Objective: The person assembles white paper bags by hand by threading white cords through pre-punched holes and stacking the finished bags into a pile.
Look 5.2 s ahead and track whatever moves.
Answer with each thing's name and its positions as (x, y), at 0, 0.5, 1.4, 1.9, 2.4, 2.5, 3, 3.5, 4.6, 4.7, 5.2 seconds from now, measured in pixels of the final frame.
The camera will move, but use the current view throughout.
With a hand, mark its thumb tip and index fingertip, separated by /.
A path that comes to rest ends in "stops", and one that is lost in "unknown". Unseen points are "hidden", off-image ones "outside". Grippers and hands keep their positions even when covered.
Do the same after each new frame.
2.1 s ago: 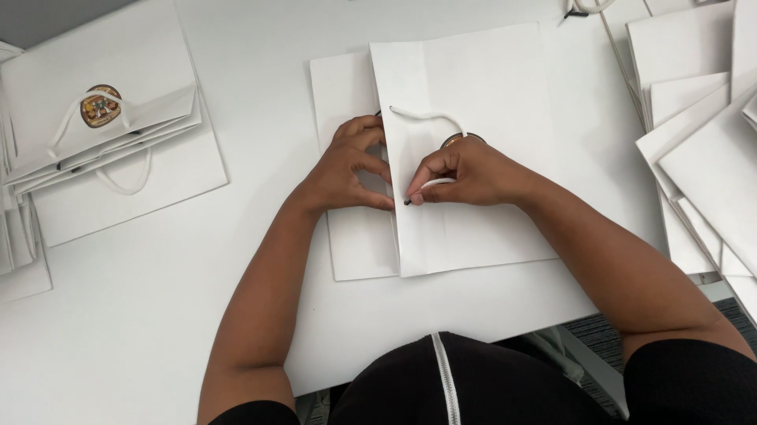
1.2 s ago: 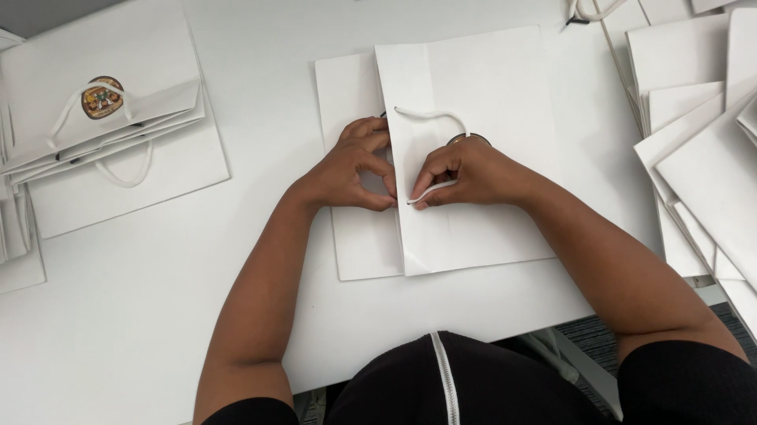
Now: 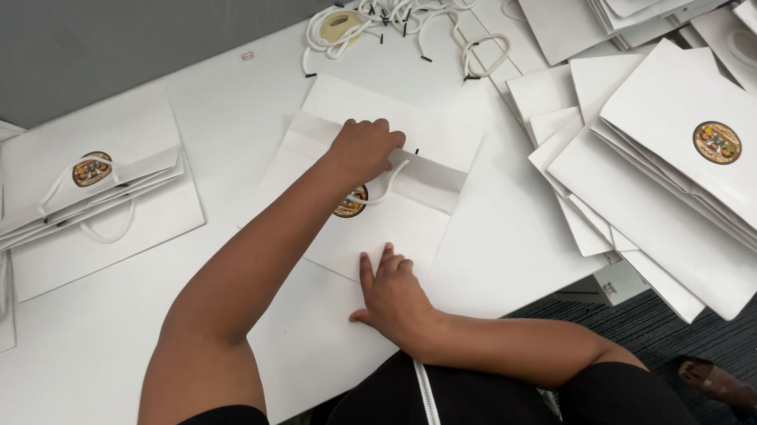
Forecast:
white paper bag with round logo: (369, 189) (369, 166) (360, 208) (362, 201) (366, 201) (367, 202) (365, 205) (369, 202) (372, 199) stops
white cord with black tips: (313, 29) (313, 29) (304, 31) outside (345, 136) (341, 145) (339, 143) (351, 115) (396, 120) (397, 121) (392, 144)
left hand: (388, 166)/(393, 147) (359, 185)/(362, 174) (348, 203)/(349, 184) (352, 196)/(327, 153) (354, 193)/(341, 163) (353, 194)/(338, 162) (353, 196)/(338, 164) (359, 194)/(338, 168) (373, 218)/(365, 185) (373, 218)/(365, 191) (376, 227)/(375, 207)
right hand: (356, 314)/(369, 251) (337, 274)/(350, 229) (326, 73)/(322, 55) outside (343, 137)/(336, 135) (342, 150)/(335, 147) (340, 157)/(333, 153) (371, 108)/(357, 91) (426, 89)/(437, 87) (430, 89)/(436, 84) (417, 118)/(413, 117)

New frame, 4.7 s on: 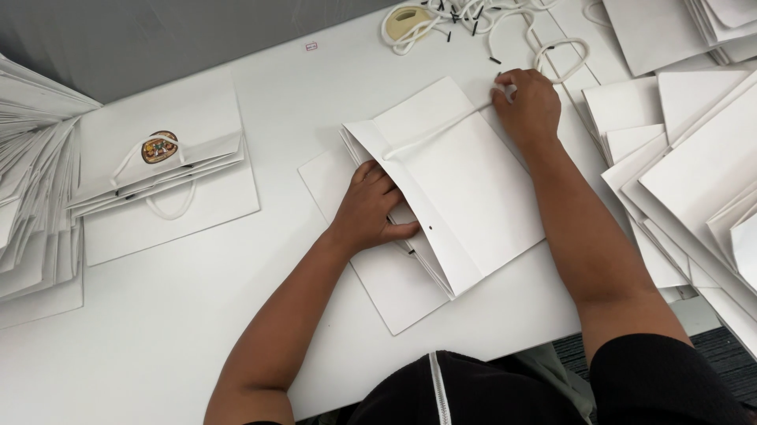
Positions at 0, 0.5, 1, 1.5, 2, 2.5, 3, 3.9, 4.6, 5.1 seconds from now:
white paper bag with round logo: (423, 203) (428, 202) (425, 202) (424, 199) (424, 197) (429, 189) (433, 197) (372, 121) (156, 187) (153, 175)
white cord with black tips: (455, 123) (451, 149) (442, 163) (443, 164) (445, 161) (458, 175) (458, 175) hidden hidden hidden
left hand: (420, 222)/(416, 193) (422, 231)/(424, 211) (424, 241)/(425, 214) (417, 236)/(422, 219) (417, 235)/(415, 227) (414, 194)/(408, 174) (420, 206)/(413, 167) (364, 167)/(368, 143) (122, 242)/(139, 222) (215, 231)/(150, 199)
right hand: (493, 92)/(500, 86) (478, 123)/(475, 122) (448, 223)/(441, 222) (434, 234)/(431, 227) (437, 225)/(436, 215) (477, 127)/(480, 120) (483, 120)/(483, 123) (443, 165)/(413, 148) (430, 194)/(419, 186) (433, 194)/(422, 188)

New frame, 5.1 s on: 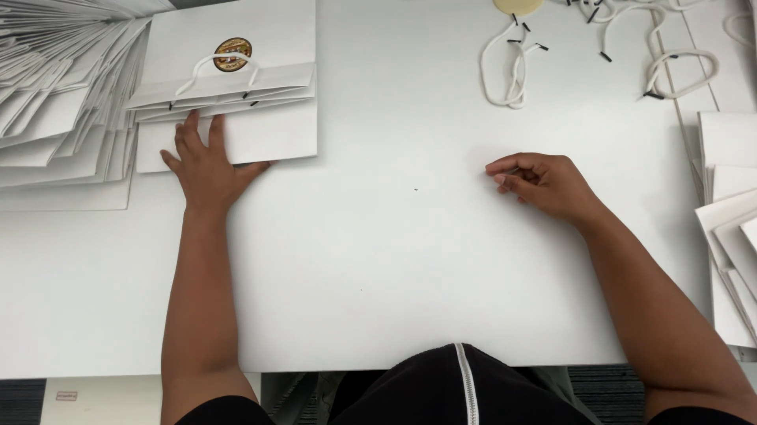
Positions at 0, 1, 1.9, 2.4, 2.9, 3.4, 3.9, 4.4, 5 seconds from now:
white paper bag with round logo: (227, 92) (237, 79) stops
white paper bag with round logo: hidden outside outside (509, 183) (510, 173) (514, 176) (515, 181) (527, 163) (527, 163)
white cord with black tips: (484, 71) (484, 71) (484, 71) (484, 71) (484, 71) (484, 71) (484, 71) (561, 14) (580, 80)
left hand: (270, 164)/(217, 116) (495, 171)/(498, 130) (484, 138)/(482, 103) (464, 141)/(445, 92) (456, 135)/(456, 131) (461, 143)/(461, 123) (464, 167)/(463, 124) (453, 164)/(462, 132) (461, 164)/(471, 132)
right hand: (503, 180)/(491, 171) (537, 111)/(576, 56) outside (524, 236)/(507, 215) (538, 227)/(513, 210) (531, 234)/(512, 227) (514, 123)/(513, 117) (550, 12)/(551, 0) (495, 118)/(494, 104)

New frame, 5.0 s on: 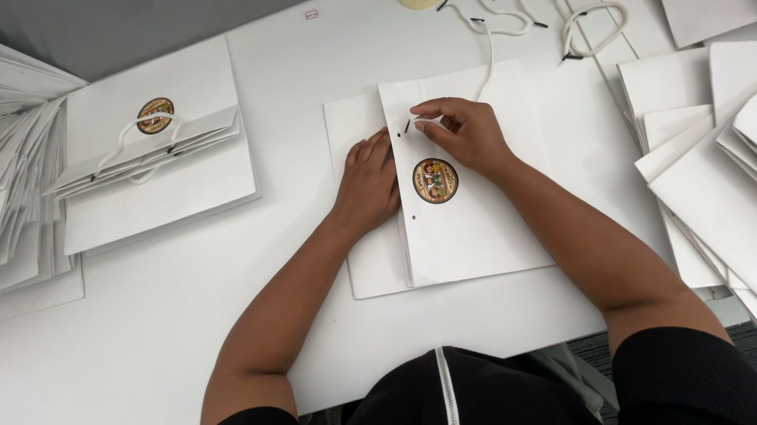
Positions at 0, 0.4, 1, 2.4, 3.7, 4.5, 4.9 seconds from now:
white paper bag with round logo: (438, 183) (438, 183) (438, 183) (438, 183) (438, 183) (449, 162) (443, 163)
white cord with black tips: (487, 73) (495, 71) (494, 72) (480, 86) (438, 132) (461, 129) (437, 127)
left hand: (403, 179)/(403, 145) (402, 178)/(402, 143) (402, 178)/(402, 146) (410, 182)/(401, 144) (413, 218)/(411, 154) (409, 200)/(407, 183) (404, 200)/(397, 197)
right hand: (421, 128)/(416, 114) (418, 128)/(419, 122) (415, 133)/(416, 128) (519, 48)/(518, 46) (439, 194)/(438, 191) (431, 196)/(423, 193) (430, 191)/(423, 187)

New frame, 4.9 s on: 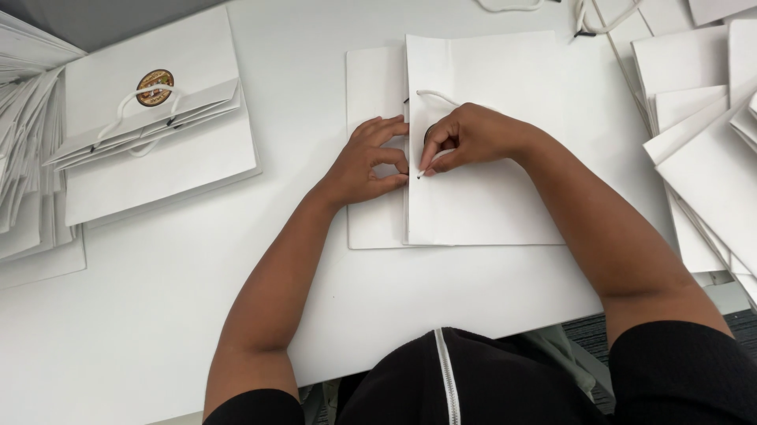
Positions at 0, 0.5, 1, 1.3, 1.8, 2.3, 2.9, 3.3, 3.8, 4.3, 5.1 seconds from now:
white paper bag with round logo: (455, 144) (433, 160) (440, 196) (420, 192) (424, 215) (421, 197) (421, 171) (421, 152) (447, 167) (440, 169) (433, 169)
white cord with black tips: (455, 104) (458, 99) (380, 253) stops
white cord with black tips: (509, 9) (509, 9) (509, 9) (509, 9) (509, 9) outside (499, 68) (540, 71) (514, 109) (502, 111) (469, 95)
left hand: (407, 184)/(400, 181) (421, 137)/(388, 133) (434, 124)/(434, 114) (427, 140)/(427, 139) (427, 196)/(425, 195) (422, 200)/(426, 192) (407, 162)/(402, 141) (400, 148)/(372, 109) (419, 164)/(401, 128) (417, 166)/(399, 139) (421, 165)/(398, 130)
right hand: (433, 175)/(427, 171) (443, 112)/(450, 69) (382, 299)/(383, 235) (432, 188)/(437, 172) (480, 33)/outside outside (468, 65)/(473, 53) (453, 91)/(454, 78) (413, 107)/(405, 104) (408, 116)/(399, 110) (454, 88)/(450, 79)

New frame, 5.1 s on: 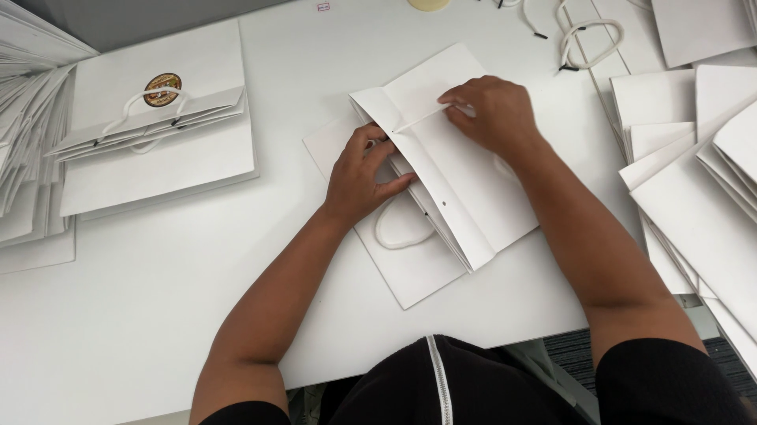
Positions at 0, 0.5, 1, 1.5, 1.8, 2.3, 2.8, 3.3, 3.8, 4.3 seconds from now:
white paper bag with round logo: (432, 177) (430, 173) (421, 166) stops
white cord with black tips: (467, 112) (478, 108) (440, 145) (442, 162) (455, 174) (455, 172) (454, 168) (447, 165) (469, 121) (465, 125)
left hand: (416, 177)/(396, 143) (412, 173)/(411, 166) (424, 192)/(413, 154) (421, 195)/(407, 150) (421, 196)/(406, 150) (422, 196)/(407, 150) (418, 193)/(414, 179) (414, 189)/(402, 188) (428, 193)/(419, 174) (437, 207)/(436, 158)
right hand: (450, 108)/(447, 99) (507, 84)/(491, 56) (480, 121)/(471, 119) (453, 183)/(451, 184) (448, 197)/(450, 193) (444, 194)/(446, 192) (434, 186)/(428, 186) (436, 182)/(433, 179) (470, 117)/(468, 112) (461, 101)/(473, 82)

